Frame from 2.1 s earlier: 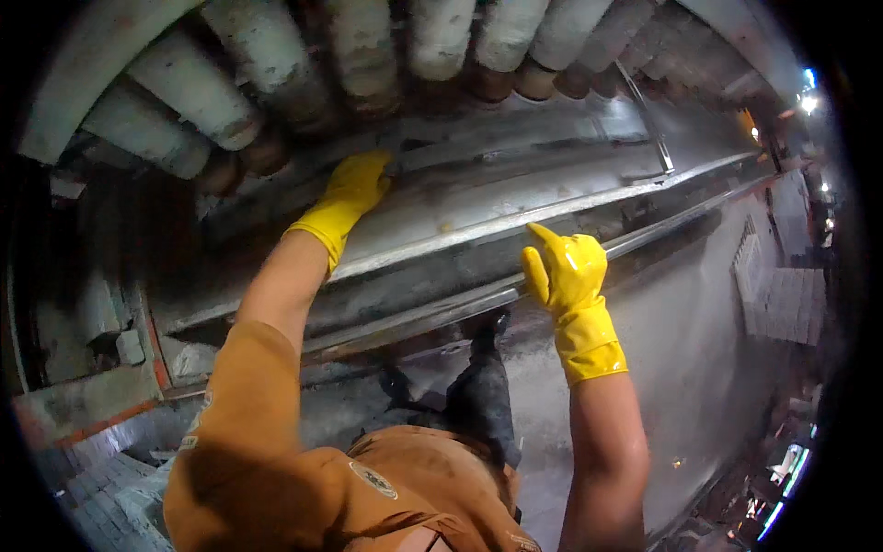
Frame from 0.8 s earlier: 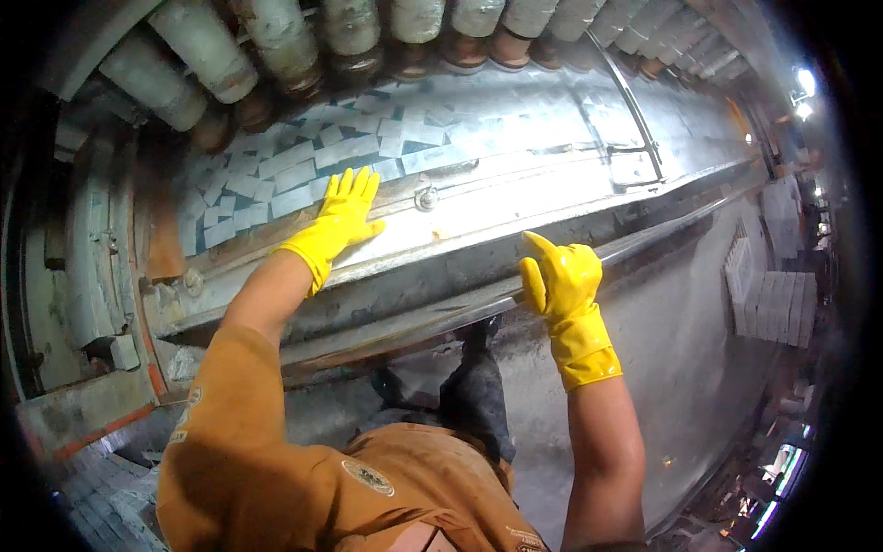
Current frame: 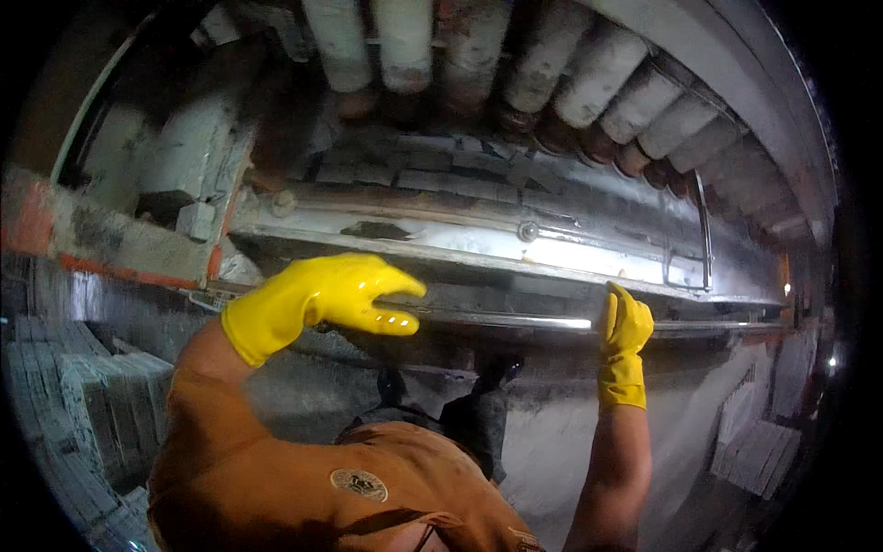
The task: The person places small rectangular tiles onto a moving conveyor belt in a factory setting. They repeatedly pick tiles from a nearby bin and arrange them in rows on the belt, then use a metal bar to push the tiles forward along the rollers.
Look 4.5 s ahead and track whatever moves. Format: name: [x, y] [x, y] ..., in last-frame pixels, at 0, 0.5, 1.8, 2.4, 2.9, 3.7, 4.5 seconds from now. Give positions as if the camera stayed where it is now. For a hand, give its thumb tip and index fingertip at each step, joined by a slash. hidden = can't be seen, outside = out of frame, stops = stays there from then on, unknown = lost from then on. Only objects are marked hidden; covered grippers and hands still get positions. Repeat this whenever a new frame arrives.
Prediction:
left hand: [405, 332]/[417, 286] [363, 315]/[349, 289] [356, 310]/[351, 281] [321, 181]/[314, 163] [330, 140]/[331, 139] [319, 137]/[317, 135] [383, 193]/[377, 193]
right hand: [607, 294]/[613, 282] [615, 288]/[617, 278] [606, 269]/[609, 276] [573, 279]/[583, 282] [571, 333]/[576, 325] [568, 341]/[573, 330] [563, 321]/[569, 312]

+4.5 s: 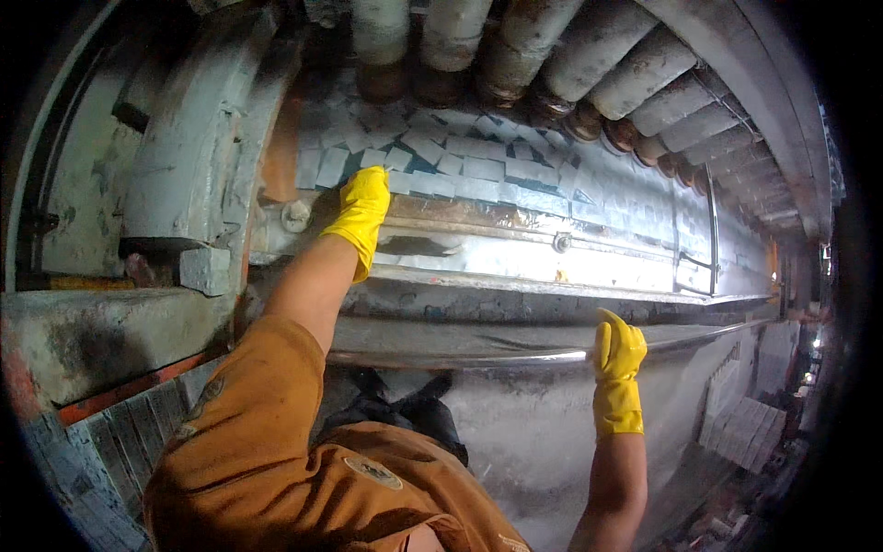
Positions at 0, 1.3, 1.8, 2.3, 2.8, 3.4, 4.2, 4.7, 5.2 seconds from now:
left hand: [387, 174]/[380, 173] [352, 230]/[356, 196] [511, 384]/[523, 336] [501, 358]/[488, 327] [497, 345]/[480, 308] [484, 333]/[472, 291] [480, 333]/[502, 290] [504, 358]/[529, 321] [574, 347]/[605, 315]
right hand: [600, 322]/[603, 311] [601, 327]/[603, 316] [599, 322]/[602, 312] [593, 308]/[602, 290] [508, 389]/[538, 360] [512, 507]/[521, 512] [470, 494]/[476, 497] [471, 495]/[480, 494] [497, 493]/[495, 492]

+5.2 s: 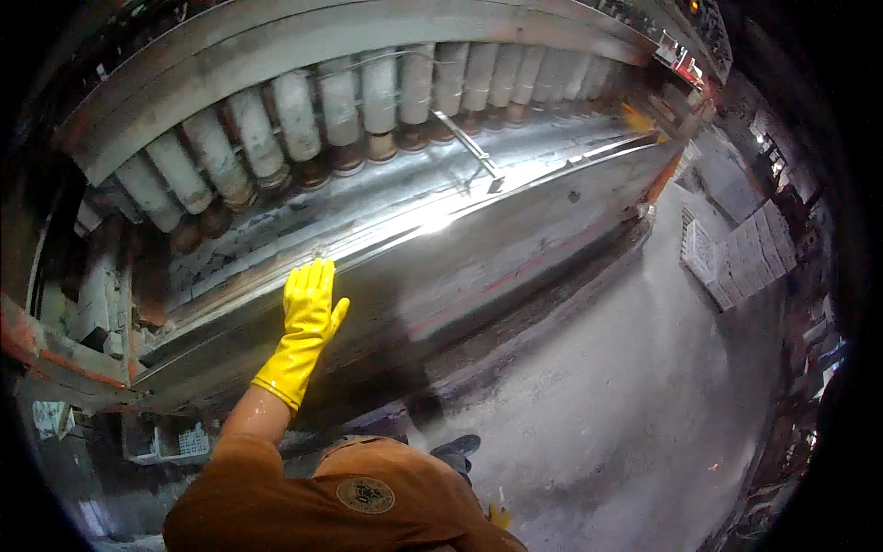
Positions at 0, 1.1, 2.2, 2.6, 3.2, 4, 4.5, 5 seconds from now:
left hand: [344, 302]/[329, 260] [520, 207]/[527, 176] [591, 291]/[587, 290] [654, 209]/[644, 206] [659, 217]/[649, 216] [649, 115]/[645, 106] [627, 119]/[622, 119] [635, 119]/[628, 118]
right hand: [498, 497]/[500, 497] [593, 437]/[593, 438] [700, 326]/[696, 329] [687, 317]/[683, 320] [721, 280]/[717, 279] [703, 222]/[703, 225] [670, 130]/[669, 134] [611, 52]/[605, 55]

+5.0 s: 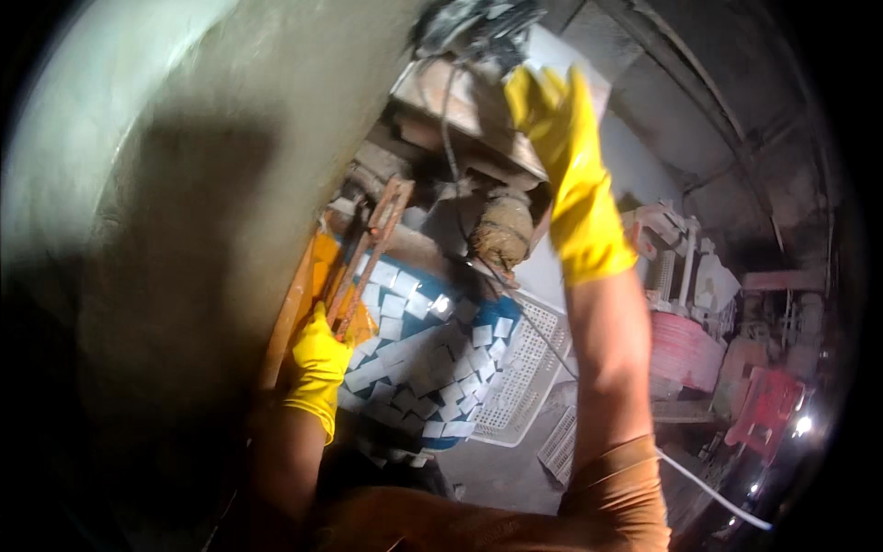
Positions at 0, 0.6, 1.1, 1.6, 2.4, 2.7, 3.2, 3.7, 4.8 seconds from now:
black long-nozzle handheld blower tool: [476, 30] [482, 183] [473, 497] [467, 502] [477, 469] [478, 468] [476, 468] [472, 464] [462, 459]
left hand: [348, 332]/[319, 302] [346, 325]/[321, 300] [349, 312]/[326, 290] [338, 338]/[312, 315] [335, 345]/[309, 324] stops
right hand: [575, 72]/[539, 70] [575, 173]/[503, 181] [506, 526]/[493, 520] [493, 518]/[494, 521] [498, 471]/[509, 475] [503, 467]/[506, 474] [500, 469]/[506, 475] [491, 466]/[505, 470] [483, 464]/[498, 465]

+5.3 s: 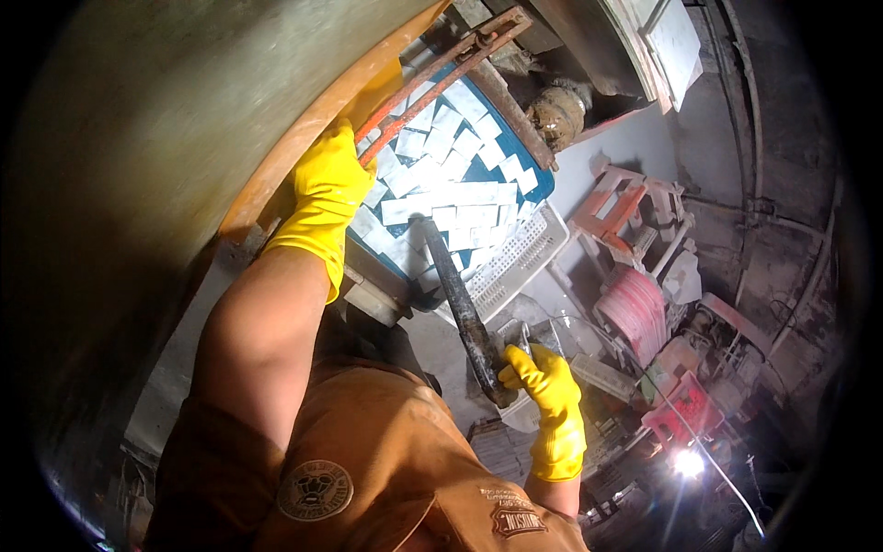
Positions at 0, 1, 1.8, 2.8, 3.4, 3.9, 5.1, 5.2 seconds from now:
black long-nozzle handheld blower tool: [477, 342] [446, 357] [425, 375] [402, 382] [384, 384] [376, 388] [364, 384] [365, 383]
left hand: [372, 160]/[342, 124] [369, 150]/[343, 120] [373, 143]/[345, 117] [374, 134]/[349, 110] [376, 127]/[352, 106] [382, 125]/[357, 103] [372, 122]/[348, 96] [370, 122]/[347, 96]
right hand: [512, 350]/[510, 359] [476, 371]/[478, 379] [453, 391]/[453, 398] [425, 401]/[425, 407] [408, 401]/[401, 405] [398, 408]/[392, 411] [382, 408]/[379, 410] [383, 407]/[380, 410]

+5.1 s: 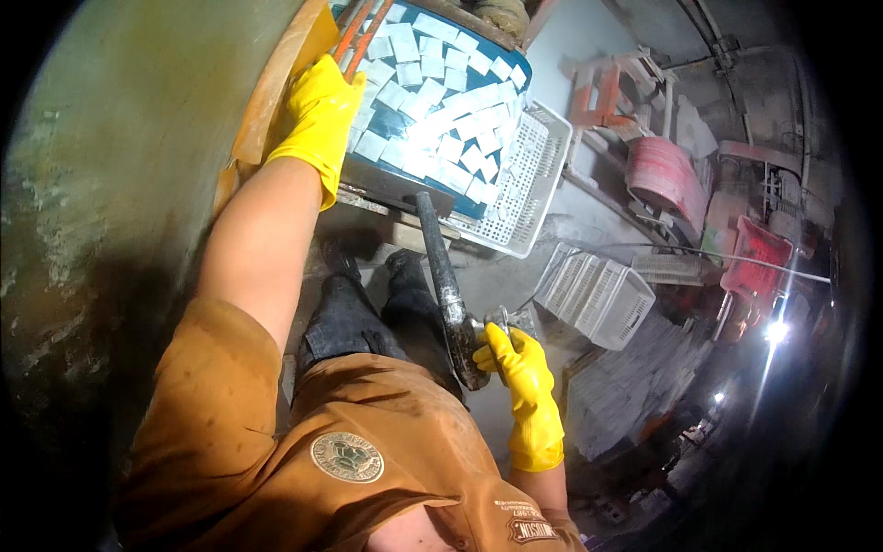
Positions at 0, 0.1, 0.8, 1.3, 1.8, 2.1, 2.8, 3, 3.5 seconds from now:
black long-nozzle handheld blower tool: [457, 324] [457, 323] [462, 321] [472, 304] [499, 235] [516, 221] outside outside outside
left hand: [360, 76]/[329, 66] [358, 76]/[327, 66] [336, 80]/[305, 70] [326, 83]/[299, 71] [325, 86]/[297, 72] [324, 97]/[293, 76] [340, 95]/[303, 72] stops
right hand: [486, 327]/[484, 339] [487, 327]/[484, 339] [496, 318]/[484, 330] [508, 293]/[495, 309] [523, 216]/[520, 240] [540, 207]/[541, 213] unknown

